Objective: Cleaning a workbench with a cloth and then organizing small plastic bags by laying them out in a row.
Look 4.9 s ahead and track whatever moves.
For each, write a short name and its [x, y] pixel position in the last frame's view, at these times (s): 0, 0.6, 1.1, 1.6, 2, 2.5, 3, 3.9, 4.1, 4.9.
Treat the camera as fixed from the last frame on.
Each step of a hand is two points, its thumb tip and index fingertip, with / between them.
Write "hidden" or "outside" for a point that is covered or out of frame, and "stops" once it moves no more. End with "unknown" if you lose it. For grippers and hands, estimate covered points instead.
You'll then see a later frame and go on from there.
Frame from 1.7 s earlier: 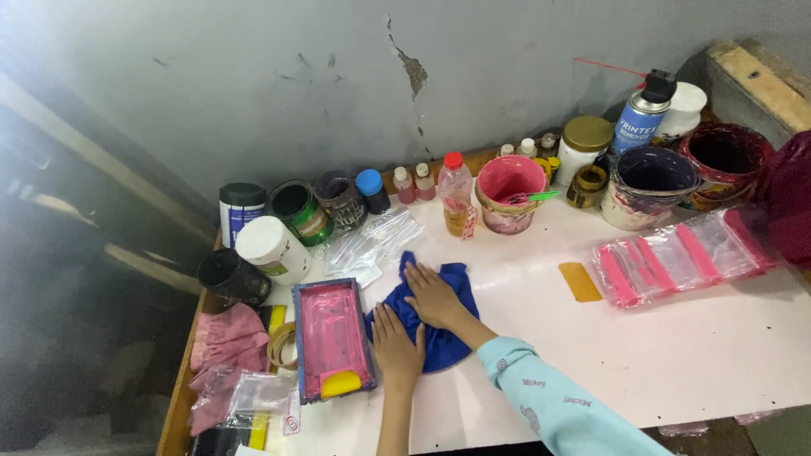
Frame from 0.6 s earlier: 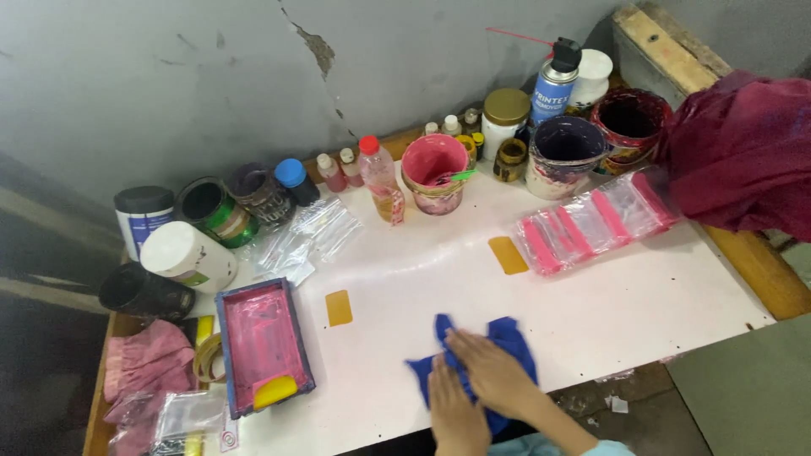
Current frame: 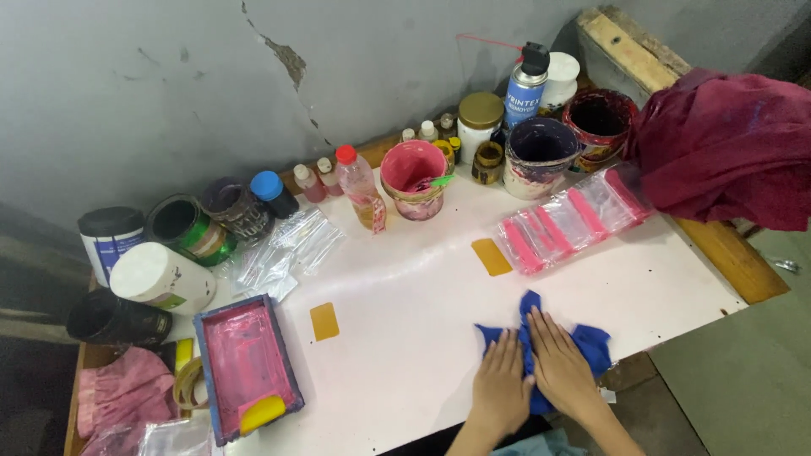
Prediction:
blue cloth: [545, 355] [430, 276] [372, 280] [371, 282] [370, 283] [378, 285] [398, 394] [478, 324] [440, 378] [308, 427]
left hand: [533, 377]/[519, 342] [414, 279]/[396, 259] [359, 288]/[341, 273] [363, 289]/[342, 274] [365, 292]/[342, 279] [374, 294]/[346, 283] [409, 405]/[368, 384] [466, 319]/[444, 291] [427, 384]/[407, 351] [343, 429]/[324, 427]
right hand: [534, 353]/[529, 318] [414, 262]/[411, 236] [354, 272]/[347, 245] [355, 269]/[347, 242] [355, 266]/[358, 238] [359, 266]/[360, 239] [390, 386]/[365, 365] [471, 308]/[468, 281] [435, 367]/[426, 331] [321, 315]/[324, 302]

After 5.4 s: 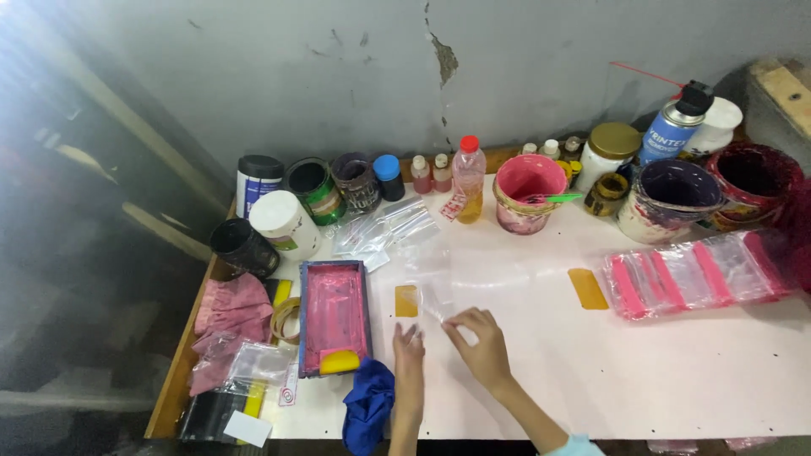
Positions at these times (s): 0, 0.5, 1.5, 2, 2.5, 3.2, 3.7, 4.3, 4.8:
strip of clear plastic bags: [433, 289] [434, 340] [494, 297] stops
left hand: [415, 342]/[400, 323] [397, 343]/[429, 324] [421, 301]/[401, 288] [422, 302]/[398, 294] [420, 296]/[393, 289] [422, 301]/[394, 290] [484, 322]/[478, 315] [479, 319]/[472, 320] [478, 332]/[481, 313]
right hand: [443, 328]/[444, 325] [492, 329]/[466, 345] [569, 288]/[572, 283] [569, 291]/[570, 288] [573, 287]/[575, 283] [566, 290]/[574, 288] [522, 321]/[524, 320] [521, 318]/[522, 319] [514, 324]/[501, 313]

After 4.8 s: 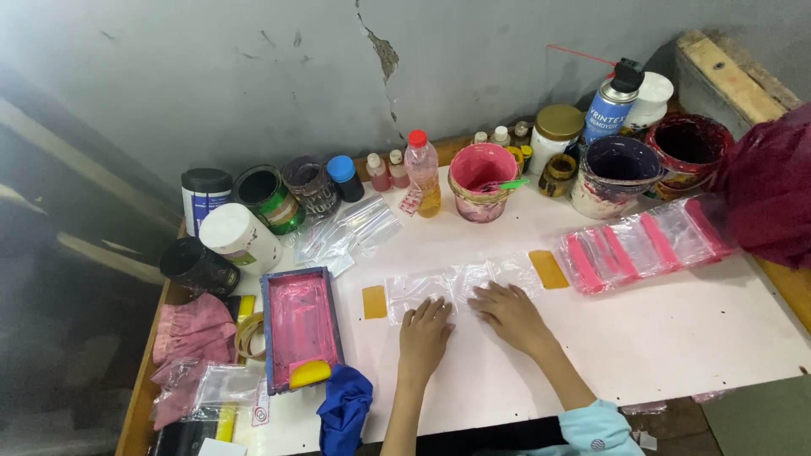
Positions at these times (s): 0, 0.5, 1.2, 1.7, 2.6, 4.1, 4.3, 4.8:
left hand: [448, 324]/[449, 305] [391, 314]/[380, 320] [386, 316]/[383, 321] [458, 317]/[443, 292] [415, 299]/[390, 284] [486, 337]/[454, 305] [505, 328]/[477, 296] [507, 334]/[477, 301]
right hand: [481, 311]/[469, 302] [533, 280]/[543, 283] [529, 283]/[540, 276] [516, 278]/[523, 276] [501, 279]/[508, 257] [500, 306]/[501, 277] [483, 290]/[481, 264] [499, 279]/[510, 255]

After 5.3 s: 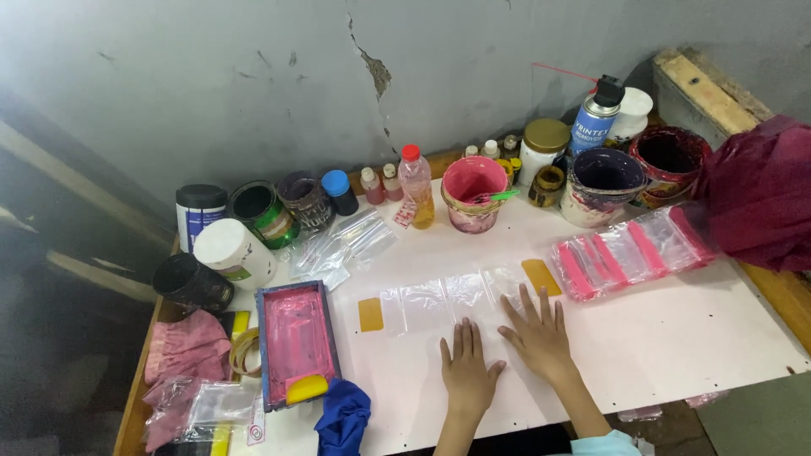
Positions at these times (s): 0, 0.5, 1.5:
blue cloth: [342, 417] [342, 417] [336, 437]
left hand: [503, 359]/[473, 324] [506, 358]/[482, 320] [268, 392]/[266, 393]
right hand: [501, 326]/[508, 292] [503, 334]/[492, 317] outside/[348, 435]

